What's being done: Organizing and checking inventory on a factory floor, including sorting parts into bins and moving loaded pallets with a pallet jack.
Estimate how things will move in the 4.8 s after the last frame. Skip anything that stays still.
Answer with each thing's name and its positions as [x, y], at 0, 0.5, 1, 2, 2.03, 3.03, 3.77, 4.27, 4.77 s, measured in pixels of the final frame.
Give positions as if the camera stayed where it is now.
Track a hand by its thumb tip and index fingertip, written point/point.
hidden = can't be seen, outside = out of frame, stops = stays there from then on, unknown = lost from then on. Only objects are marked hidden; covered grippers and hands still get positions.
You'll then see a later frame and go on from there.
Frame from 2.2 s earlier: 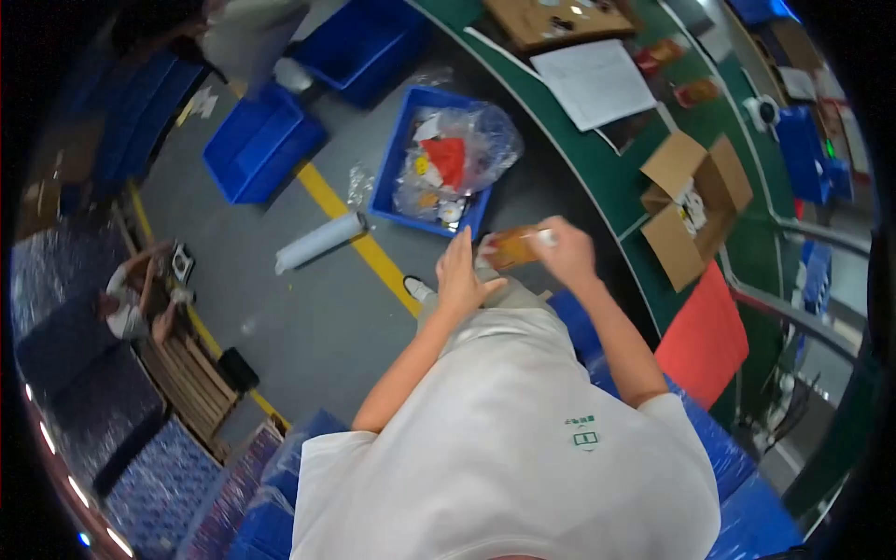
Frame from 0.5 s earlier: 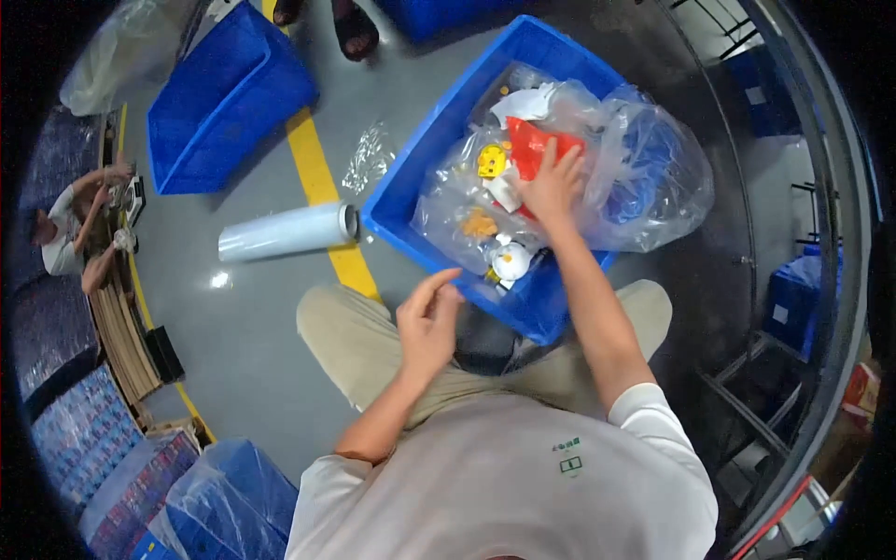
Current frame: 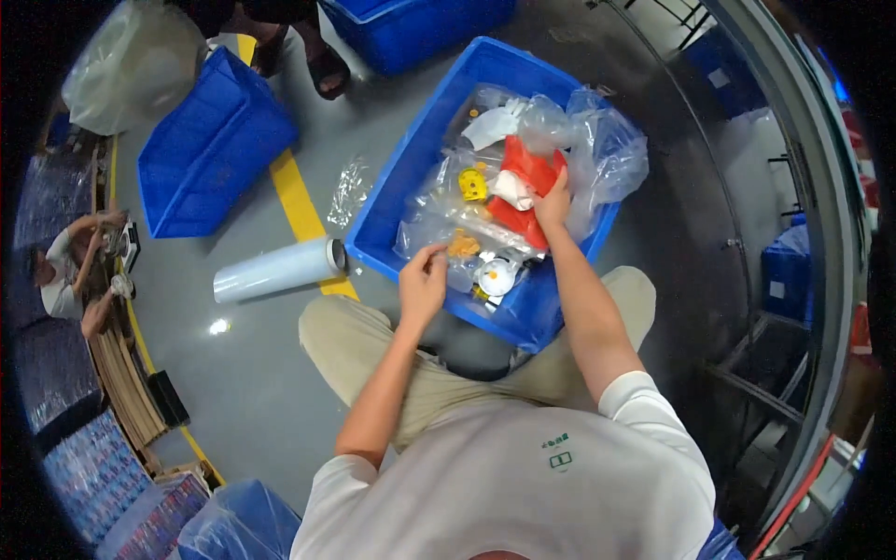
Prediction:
red plastic bag: [528, 189] [541, 189] [540, 182] [540, 182] [540, 182] [519, 223] [506, 204] stops
crumpled white paper: [512, 189] [512, 189] [497, 187] [558, 248] [554, 248] [511, 229] [546, 132] outside hidden
clear plastic bag bunched with white paper: [515, 123] [515, 123] [515, 123] [506, 123] [497, 121] [426, 158] [516, 117] hidden hidden
left hand: [441, 257]/[443, 248] [482, 196]/[466, 171] [472, 204]/[451, 173] [477, 129]/[471, 134] [467, 122]/[462, 127] [418, 163]/[420, 153] [412, 221]/[415, 212] [396, 227]/[368, 201] [397, 233]/[371, 208]
right hand: [532, 188]/[564, 165] [555, 198]/[585, 174] [515, 207]/[515, 187] [551, 289]/[550, 276] [551, 289]/[549, 276] [515, 259]/[509, 243] [554, 164]/[556, 135] unknown

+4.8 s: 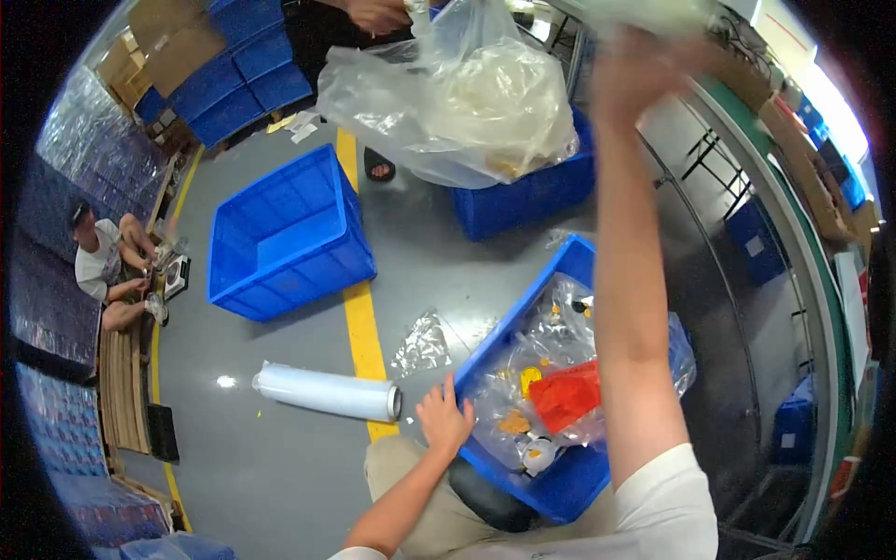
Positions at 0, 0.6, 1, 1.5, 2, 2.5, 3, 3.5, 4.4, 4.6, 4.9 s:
blue bin with bagged parts: [560, 381] [560, 381] [560, 381] [560, 381] [560, 381] [568, 392] [611, 379] [655, 400] [581, 300] stops
red plastic bag: [566, 395] [559, 390] [596, 314] [732, 128] hidden hidden hidden [392, 165] stops
crinkled clear plastic wrapper: [421, 344] [421, 344] [421, 344] [421, 344] [421, 344] [421, 344] [421, 344] [421, 344] [424, 337] [420, 339] [440, 348]
small clear plastic bag: [563, 238] [563, 238] [563, 238] [563, 238] [563, 238] [563, 238] [563, 238] [563, 238] [563, 238] [563, 238] [576, 250]
left hand: [465, 403]/[447, 376] [456, 395]/[438, 369] [458, 394]/[440, 367] [455, 400]/[439, 374] [455, 389]/[438, 366] [467, 392]/[447, 368] [569, 425]/[535, 398] [501, 409]/[500, 403] [417, 356]/[400, 339] [413, 363]/[392, 337] [431, 363]/[410, 348]
right hand: [628, 38]/[659, 34] [591, 363]/[607, 349] [644, 348]/[642, 343] [739, 243]/[763, 238] [617, 236]/[618, 227] [645, 401]/[684, 394] [693, 384]/[706, 379] [625, 437]/[642, 421] [580, 283]/[584, 275] [564, 267]/[575, 254] [563, 260]/[573, 246]

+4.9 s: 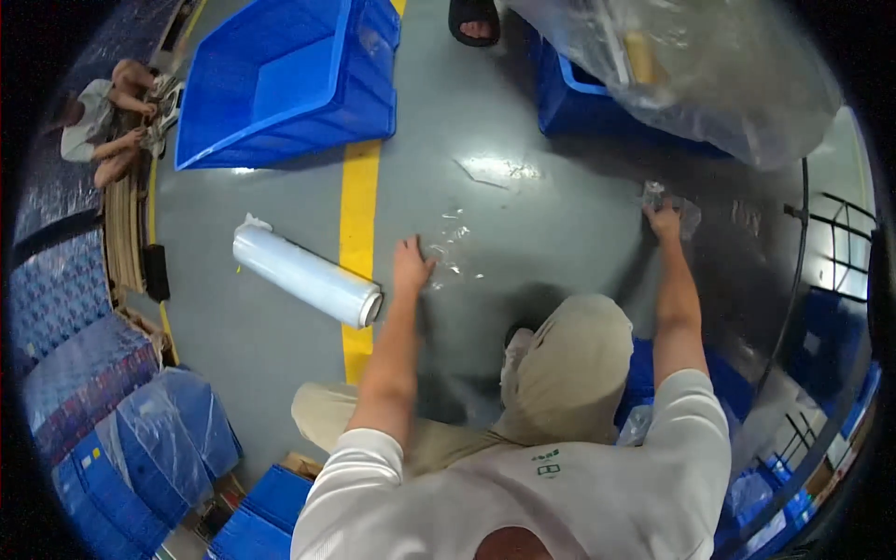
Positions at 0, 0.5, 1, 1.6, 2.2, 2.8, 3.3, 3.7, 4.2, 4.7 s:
crinkled clear plastic wrapper: [451, 249] [464, 188] [692, 26] hidden hidden hidden hidden hidden hidden hidden
small clear plastic bag: [671, 211] [504, 179] [710, 3] hidden hidden hidden hidden hidden hidden hidden
roll of stretch film: [307, 274] [307, 274] [307, 274] [307, 274] [307, 274] [307, 274] [307, 274] [307, 274] [349, 244] [373, 233]
whitish scrap of film: [255, 223] [255, 223] [255, 223] [255, 223] [259, 237] [257, 216] hidden outside stops
left hand: [434, 264]/[414, 237] [445, 199]/[439, 200] [251, 252]/[254, 241] [198, 309]/[206, 306] [270, 233]/[270, 244] [249, 217]/[248, 217] unknown
right hand: [649, 205]/[668, 196] [516, 180]/[513, 146] [695, 16]/outside [550, 101]/[551, 93] [617, 259]/[633, 247] [579, 444]/[593, 433] [552, 516]/[562, 508] [553, 518]/[561, 509] [415, 271]/[436, 267] [412, 254]/[426, 259]

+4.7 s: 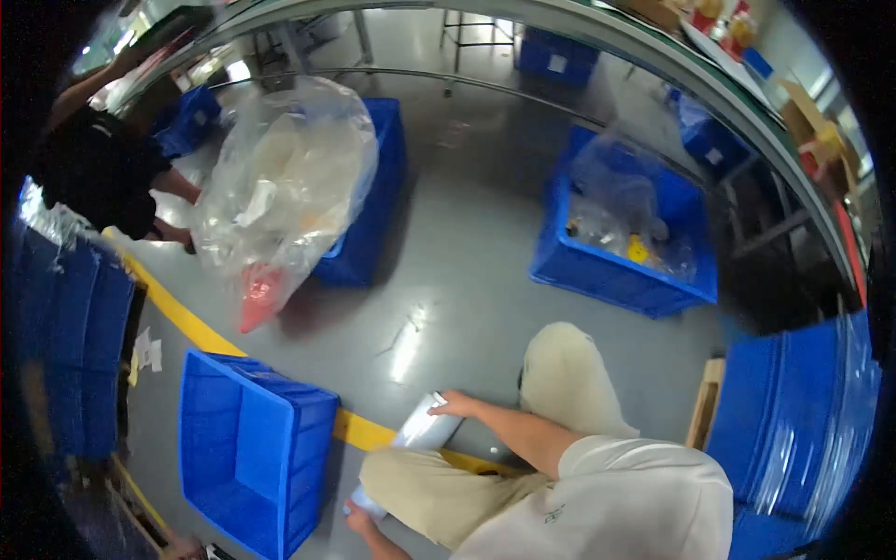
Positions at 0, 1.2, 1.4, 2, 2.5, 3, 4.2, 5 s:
roll of stretch film: [409, 448] [713, 368] [708, 372] [669, 398] [695, 394] hidden hidden hidden
left hand: [346, 498]/[354, 514] outside outside outside outside [386, 548]/[395, 545] [464, 408]/[481, 395] [417, 507]/[433, 489]
right hand: [427, 412]/[438, 407] [749, 371]/[752, 365] [725, 377]/[729, 368] [685, 421]/[687, 417] [725, 396]/[726, 396] [644, 98]/[649, 123] [270, 97]/[263, 105] unknown

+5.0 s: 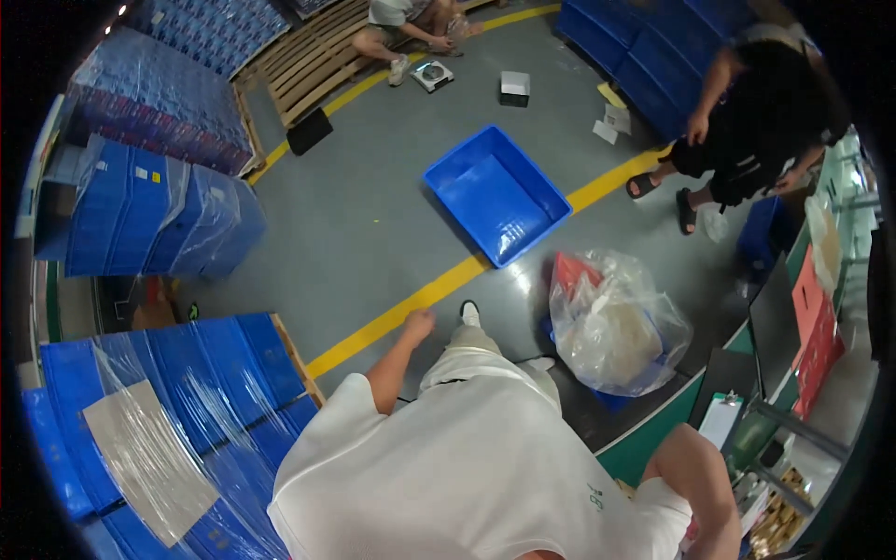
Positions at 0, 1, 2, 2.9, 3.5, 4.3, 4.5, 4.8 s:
printed white paper sheet: [617, 118] [617, 118] [617, 118] [617, 118] [617, 118] [607, 132] [592, 126] [616, 136]
yellow paper sheet: [612, 95] [612, 95] [612, 95] [612, 95] [609, 103] [595, 116] [587, 110] [606, 121]
crumpled transparent plastic bag: hidden hidden hidden [574, 49] [574, 49] [594, 78] [562, 107] [579, 132]
left hand: [432, 315]/[434, 321] [433, 250]/[435, 253] [527, 143]/[525, 150] [569, 76]/[564, 77] [562, 68]/[551, 64] [586, 107]/[583, 103] [569, 152]/[564, 149] [581, 166]/[575, 167]
right hand: outside [812, 499]/[787, 525] [674, 208]/[672, 210] [623, 115]/[624, 116] [615, 118]/[622, 122] [619, 138]/[619, 142] [611, 140]/[611, 138] [625, 145]/[624, 144]

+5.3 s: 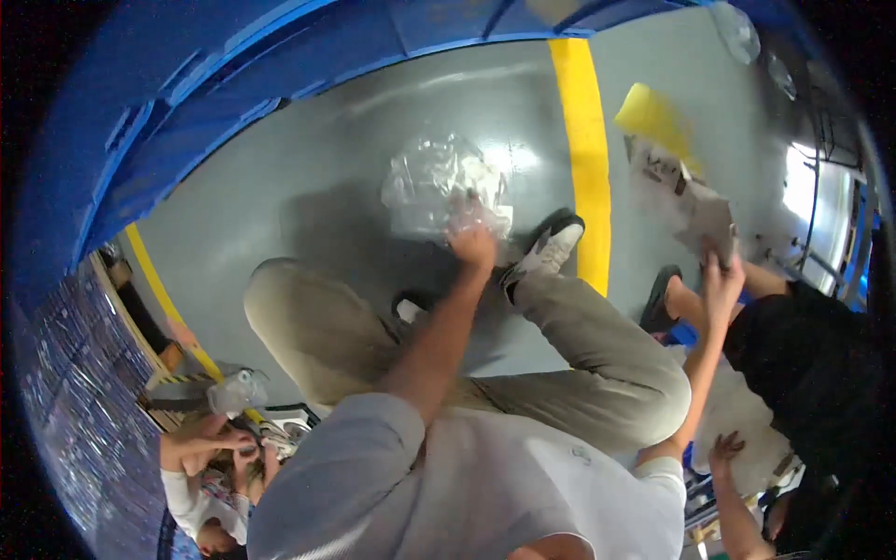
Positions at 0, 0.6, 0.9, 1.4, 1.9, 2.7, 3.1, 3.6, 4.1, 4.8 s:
printed white paper sheet: [683, 199] [620, 199] [661, 167] [733, 515] outside outside [646, 549] [703, 518] [744, 429] hidden
yellow paper sheet: [655, 123] [624, 142] [693, 205] hidden outside outside outside [716, 537] hidden hidden
small white paper slip: [483, 182] [502, 226] [579, 122] hidden hidden hidden hidden hidden hidden hidden
crumpled transparent plastic bag: [437, 189] [452, 170] [589, 117] hidden hidden hidden outside [734, 541] [773, 467] hidden
left hand: [488, 230]/[468, 211] [471, 212]/[467, 208] [548, 127]/[544, 121] [741, 475]/[740, 425] outside outside outside outside/[643, 547] outside outside
right hand: [710, 246]/[711, 234] [641, 241]/[643, 233] [686, 211]/[678, 198] [738, 511]/[751, 474] outside outside [637, 557]/[642, 543] [702, 519]/[696, 520] [742, 432]/[738, 431] [712, 451]/[713, 446]

